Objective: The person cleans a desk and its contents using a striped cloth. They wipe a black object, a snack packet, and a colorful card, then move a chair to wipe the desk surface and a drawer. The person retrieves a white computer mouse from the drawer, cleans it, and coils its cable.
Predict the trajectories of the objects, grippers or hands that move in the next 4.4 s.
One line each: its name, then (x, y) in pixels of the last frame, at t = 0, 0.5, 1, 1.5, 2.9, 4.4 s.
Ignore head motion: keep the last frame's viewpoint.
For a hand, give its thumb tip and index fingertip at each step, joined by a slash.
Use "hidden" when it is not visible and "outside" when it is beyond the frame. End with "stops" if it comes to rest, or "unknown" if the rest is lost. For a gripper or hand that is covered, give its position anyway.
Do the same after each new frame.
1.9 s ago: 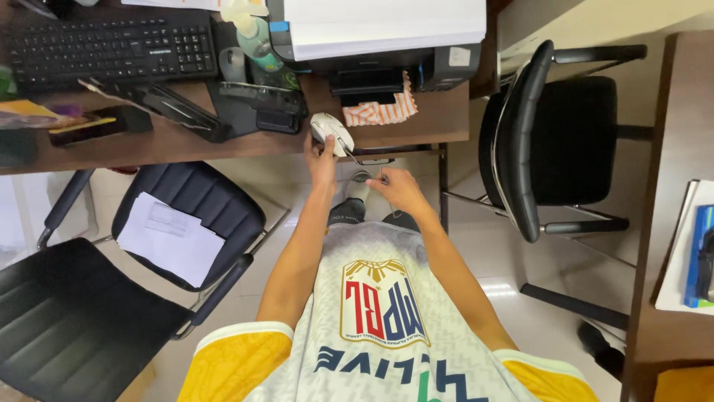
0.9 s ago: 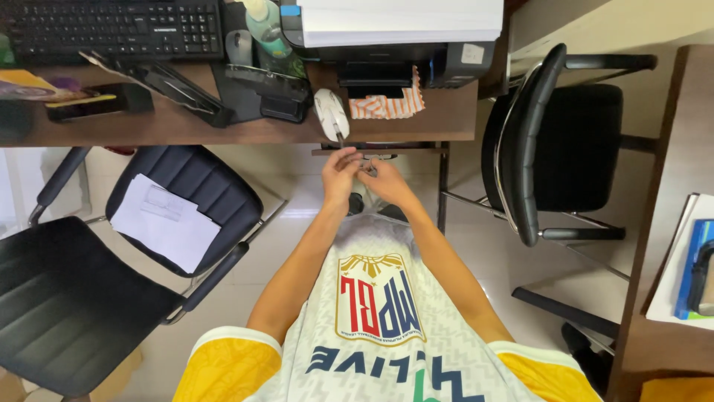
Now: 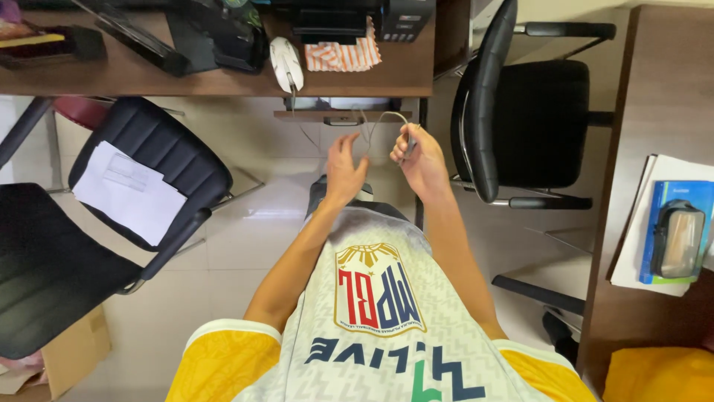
grey mouse cable: (379, 118) (409, 135) (422, 166) (405, 185) (389, 198) (400, 150)
left hand: (366, 159)/(355, 133) (396, 160)/(386, 122) (412, 151)/(424, 144) (400, 185)/(409, 183) (400, 159)/(411, 153) (385, 149)/(396, 123)
right hand: (413, 126)/(405, 134) (438, 158)/(432, 166) (415, 171)/(399, 186) (413, 187)/(398, 173) (394, 241)/(370, 242) (401, 173)/(402, 158)

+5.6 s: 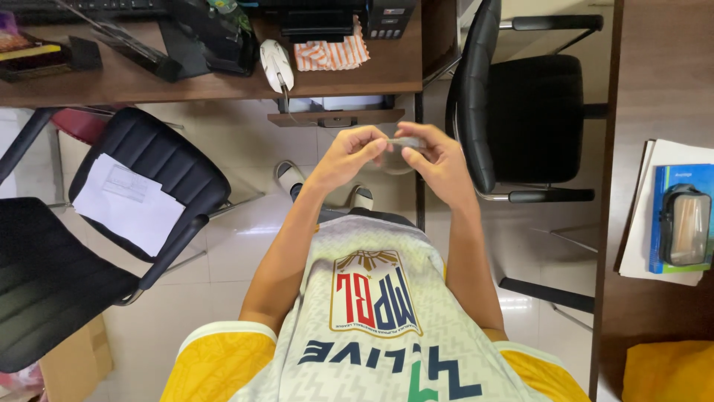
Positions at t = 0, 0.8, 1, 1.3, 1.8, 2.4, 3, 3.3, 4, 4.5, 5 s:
grey mouse cable: (399, 143) (397, 132) (396, 139) (386, 146) (394, 139) (378, 150) (395, 116) (384, 120) (370, 148) (374, 140) (374, 149)
left hand: (382, 141)/(386, 150) (384, 129)/(387, 130) (383, 134)/(386, 132) (380, 138)/(382, 133) (371, 134)/(379, 144) (377, 137)/(378, 130) (363, 123)/(357, 96) (363, 121)/(360, 96) (379, 158)/(359, 91) (381, 151)/(374, 125) (380, 164)/(380, 130)
right hand: (408, 149)/(407, 125) (400, 143)/(402, 132) (401, 144)/(407, 133) (389, 149)/(402, 123) (410, 137)/(410, 134) (388, 148)/(387, 143) (406, 134)/(400, 130) (391, 139)/(383, 136) (374, 155)/(372, 136) (384, 140)/(383, 129) (377, 157)/(393, 147)

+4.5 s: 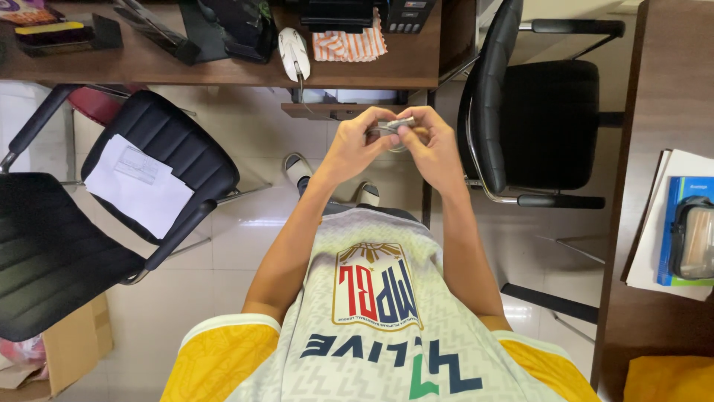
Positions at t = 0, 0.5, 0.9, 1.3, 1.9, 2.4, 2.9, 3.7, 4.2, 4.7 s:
grey mouse cable: (390, 130) (391, 138) (401, 117) (394, 119) (360, 102) (342, 123) (341, 132) (346, 124) (355, 116) (364, 125)
left hand: (396, 142)/(391, 115) (396, 154)/(398, 119) (366, 109)/(372, 127) (366, 99)/(374, 105) (355, 113)/(360, 90) (331, 104)/(334, 94) (329, 123)/(329, 115) (332, 111)/(339, 126) (353, 123)/(364, 124) (355, 125)/(356, 106)
right hand: (401, 131)/(400, 119) (393, 146)/(410, 137) (430, 127)/(449, 127) (411, 131)/(429, 129) (382, 118)/(399, 92) (341, 153)/(350, 114) (356, 135)/(357, 138) (369, 161)/(362, 117) (358, 135)/(364, 106) (369, 131)/(363, 116)

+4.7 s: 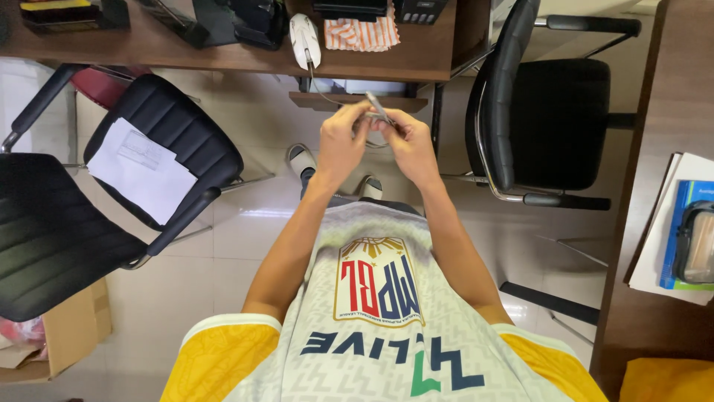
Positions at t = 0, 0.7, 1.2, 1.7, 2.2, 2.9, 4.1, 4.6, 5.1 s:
grey mouse cable: (376, 118) (378, 120) (381, 127) (372, 109) (376, 118) (358, 104) (331, 62) stops
left hand: (367, 118)/(369, 99) (374, 128)/(362, 115) (369, 118)/(372, 111) (362, 113)/(369, 114) (370, 127)/(362, 105) (341, 101)/(346, 99) (319, 64)/(332, 43) (330, 46)/(332, 49) (329, 42)/(328, 49)
right hand: (381, 124)/(375, 109) (391, 118)/(387, 110) (380, 125)/(376, 119) (386, 115)/(384, 108) (381, 116)/(373, 102) (369, 118)/(368, 110) (331, 79)/(335, 69) (342, 71)/(379, 64) (331, 65)/(331, 74)

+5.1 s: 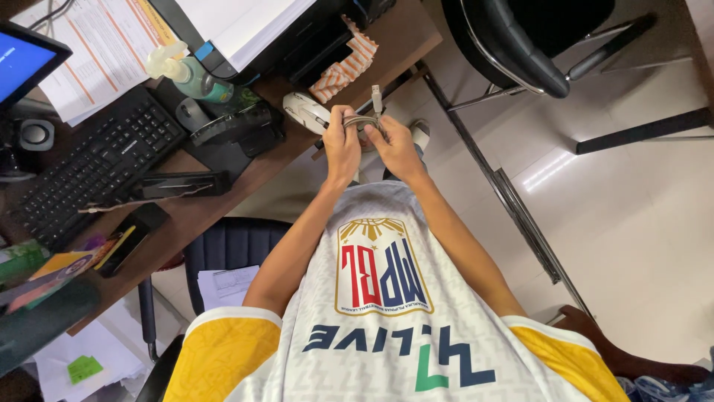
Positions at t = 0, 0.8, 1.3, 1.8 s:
grey mouse cable: (364, 123) (355, 137) (351, 130) (347, 131)
left hand: (350, 112)/(353, 117) (341, 142)/(342, 128) (333, 130)/(331, 121) (335, 134)/(331, 131)
right hand: (367, 129)/(368, 134) (352, 143)/(356, 136) (352, 137)/(355, 130) (353, 133)/(355, 125)

